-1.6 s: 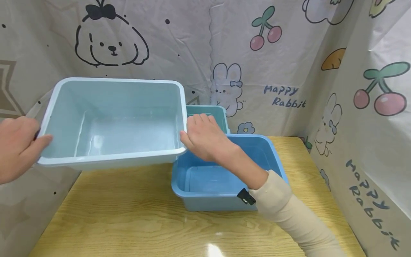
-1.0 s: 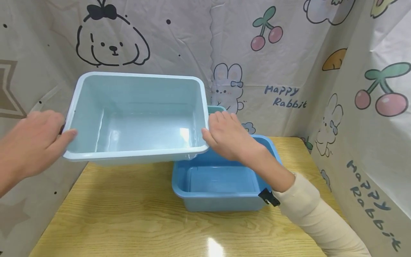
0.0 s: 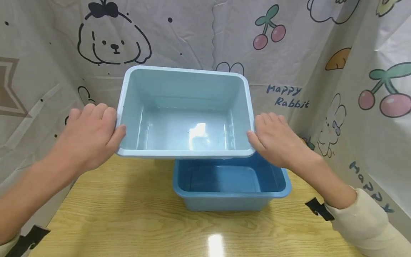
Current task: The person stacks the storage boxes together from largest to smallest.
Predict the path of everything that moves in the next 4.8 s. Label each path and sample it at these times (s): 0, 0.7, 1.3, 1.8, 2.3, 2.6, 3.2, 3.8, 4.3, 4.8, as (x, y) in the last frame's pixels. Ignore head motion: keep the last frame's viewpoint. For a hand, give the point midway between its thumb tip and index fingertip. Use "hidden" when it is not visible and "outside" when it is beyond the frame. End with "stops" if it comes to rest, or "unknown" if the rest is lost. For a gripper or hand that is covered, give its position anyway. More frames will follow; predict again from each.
pale blue storage box: (186, 114) (209, 121) (223, 129) (231, 137) (232, 141) (234, 145) (234, 149) (233, 153) (232, 155) (231, 157)
left hand: (115, 128) (138, 133) (152, 139) (163, 144) (168, 148) (170, 150) (173, 153) (175, 156) (176, 159) (176, 161)
right hand: (249, 134) (270, 138) (280, 144) (286, 150) (285, 154) (286, 158) (284, 163) (282, 167) (280, 169) (276, 171)

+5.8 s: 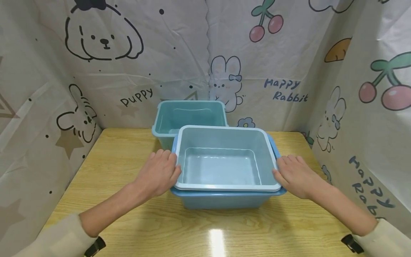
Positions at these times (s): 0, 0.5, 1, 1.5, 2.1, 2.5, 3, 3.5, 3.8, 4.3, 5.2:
left hand: (171, 165) (174, 168) (174, 168) (171, 160) (157, 138) (153, 131) (149, 128) (150, 126) stops
right hand: (270, 170) (272, 171) (272, 171) (268, 159) (250, 140) (245, 131) (237, 124) (233, 120) (233, 119) (226, 119) unknown

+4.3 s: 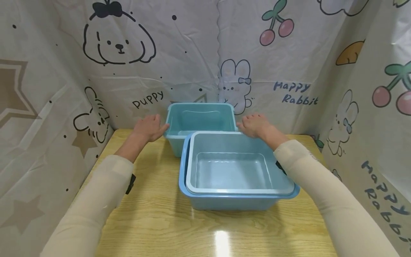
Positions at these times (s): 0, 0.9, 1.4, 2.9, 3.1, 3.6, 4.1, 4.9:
small teal storage box: (201, 123) (201, 123) (201, 123) (200, 120) (200, 119) (202, 111) (202, 105) (204, 98)
left hand: (160, 124) (161, 125) (162, 128) (163, 124) (163, 123) (162, 114) (160, 109) (158, 101)

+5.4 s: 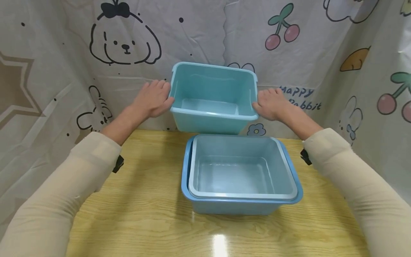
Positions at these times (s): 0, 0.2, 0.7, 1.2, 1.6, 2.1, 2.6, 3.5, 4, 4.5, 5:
small teal storage box: (214, 97) (216, 96) (222, 94) (227, 94) (231, 96) (236, 102) (241, 110) (249, 125) (251, 133) (251, 139) (249, 144)
left hand: (164, 98) (165, 96) (168, 94) (170, 96) (171, 100) (172, 107) (173, 116) (179, 130) (180, 137) (182, 141) (182, 146)
right hand: (252, 104) (255, 102) (262, 100) (268, 101) (274, 104) (283, 110) (288, 117) (301, 135) (303, 143) (302, 148) (300, 153)

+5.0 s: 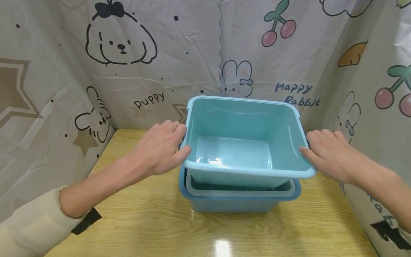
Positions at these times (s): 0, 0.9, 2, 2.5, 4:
small teal storage box: (245, 141) (244, 148) (241, 154) (241, 156) (239, 161)
left hand: (178, 145) (180, 152) (183, 158) (184, 159) (184, 167)
right hand: (296, 150) (291, 157) (284, 162) (284, 164) (279, 167)

